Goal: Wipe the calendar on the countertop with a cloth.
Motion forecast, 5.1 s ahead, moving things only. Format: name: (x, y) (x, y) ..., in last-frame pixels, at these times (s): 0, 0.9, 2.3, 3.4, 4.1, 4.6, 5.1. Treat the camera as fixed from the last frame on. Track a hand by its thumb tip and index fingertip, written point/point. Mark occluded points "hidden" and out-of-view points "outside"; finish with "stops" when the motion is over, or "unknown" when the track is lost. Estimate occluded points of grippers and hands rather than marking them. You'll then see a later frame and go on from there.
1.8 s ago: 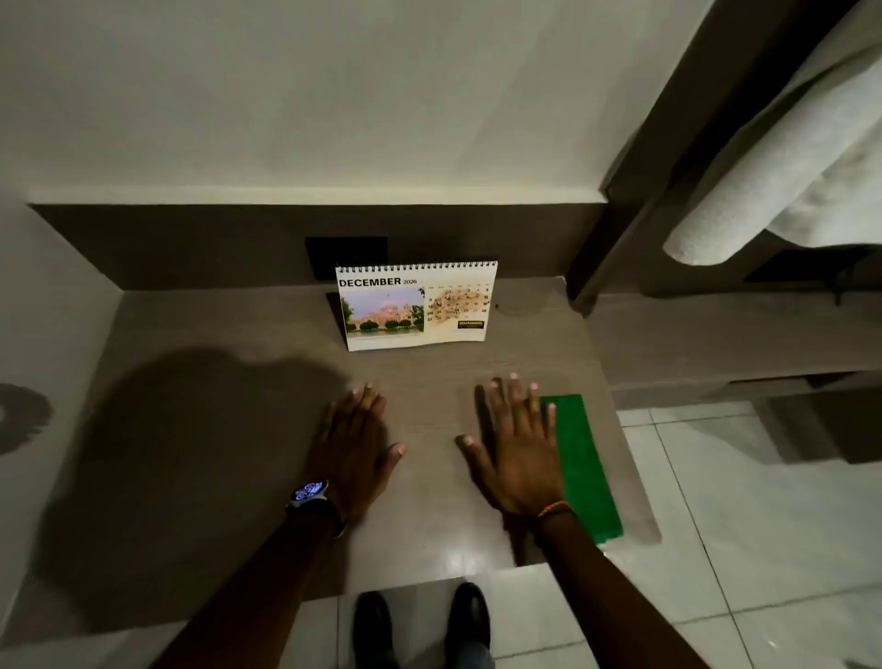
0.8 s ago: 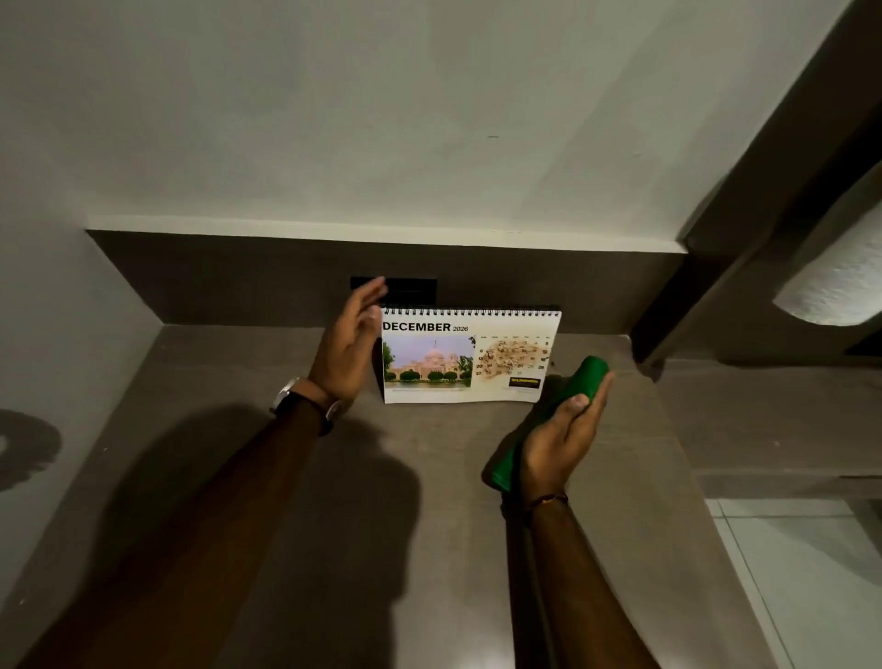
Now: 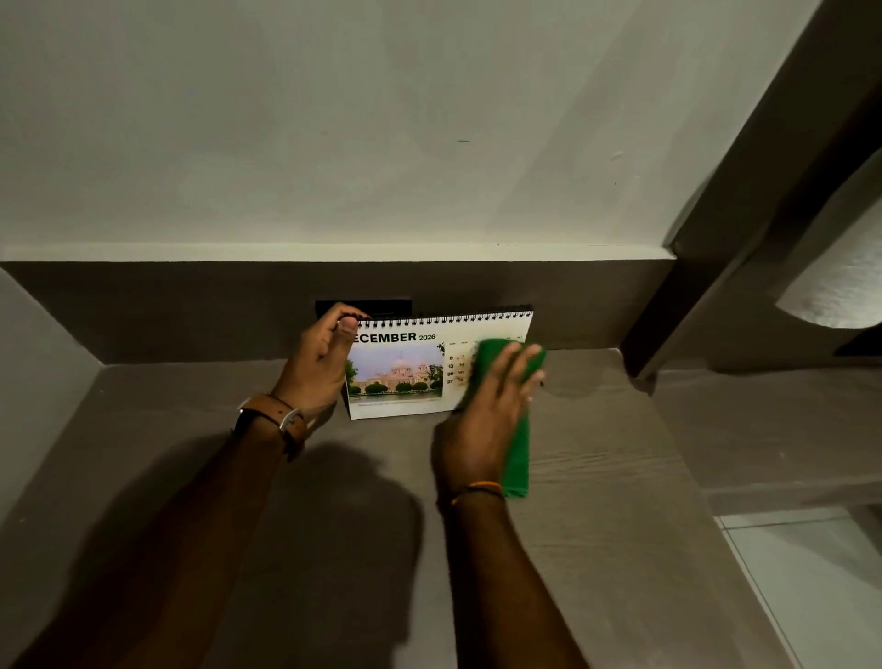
white spiral desk calendar: (437, 366) (432, 354) (436, 351) (438, 358) (437, 354) (442, 345) (439, 343)
green cloth: (507, 410) (411, 385) (470, 362) (418, 404) (408, 386) (556, 408) (452, 334)
left hand: (357, 318)/(371, 328) (354, 301)/(365, 309) (359, 298)/(373, 304) (360, 298)/(367, 290) stops
right hand: (468, 423)/(521, 347) (404, 404)/(417, 348) (464, 400)/(466, 342) (363, 423)/(353, 406) (363, 412)/(351, 391) (520, 420)/(509, 386) (477, 336)/(497, 298)

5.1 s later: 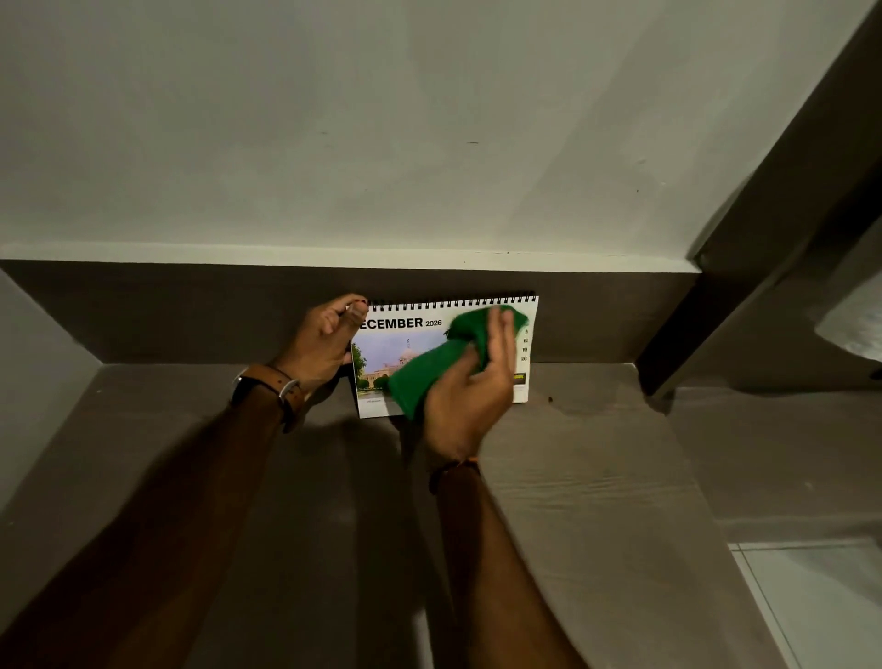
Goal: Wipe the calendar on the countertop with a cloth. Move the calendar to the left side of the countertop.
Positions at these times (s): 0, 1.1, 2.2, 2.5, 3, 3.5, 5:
white spiral desk calendar: (442, 356) (443, 365) (439, 366) (438, 367) (437, 379) (402, 388) (124, 423)
green cloth: (449, 359) (500, 388) (530, 447) (563, 503) (526, 546) (526, 546) (541, 505)
left hand: (362, 303)/(371, 303) (362, 308)/(374, 308) (358, 310)/(369, 315) (355, 311)/(369, 316) (357, 338)/(363, 320) (327, 402)/(331, 390) (360, 508)/(323, 448)
right hand: (482, 351)/(504, 311) (517, 388)/(521, 341) (492, 453)/(486, 407) (466, 450)/(530, 420) (500, 398)/(522, 383) (451, 419)/(458, 399) (470, 454)/(487, 419)

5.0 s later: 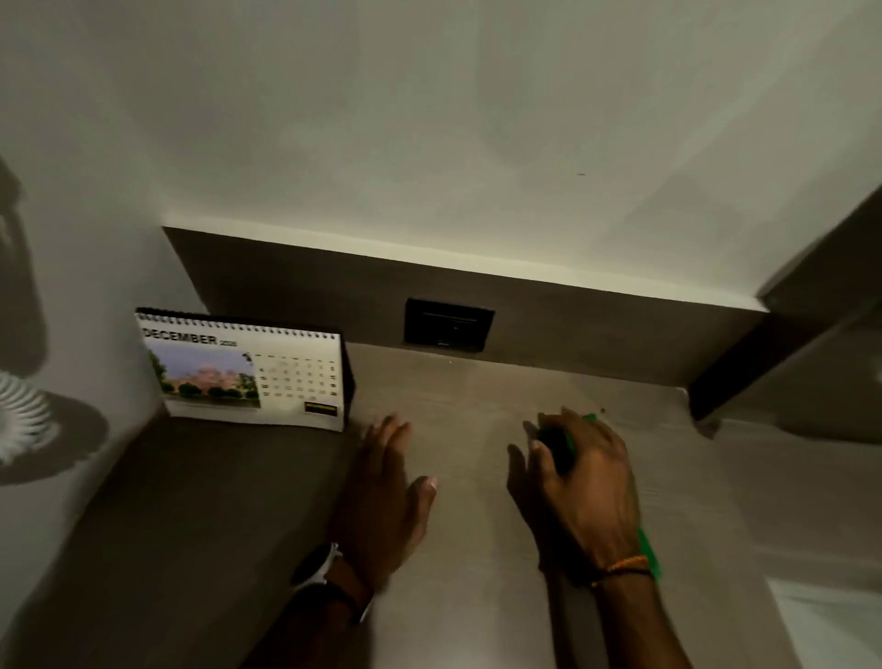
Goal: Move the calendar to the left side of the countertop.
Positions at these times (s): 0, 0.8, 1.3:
green cloth: (604, 494) (699, 592) (728, 655)
left hand: (437, 475)/(407, 421) (467, 494)/(436, 427) (489, 519)/(452, 446)
right hand: (535, 445)/(551, 417) (676, 600)/(710, 549) (668, 639)/(747, 597)

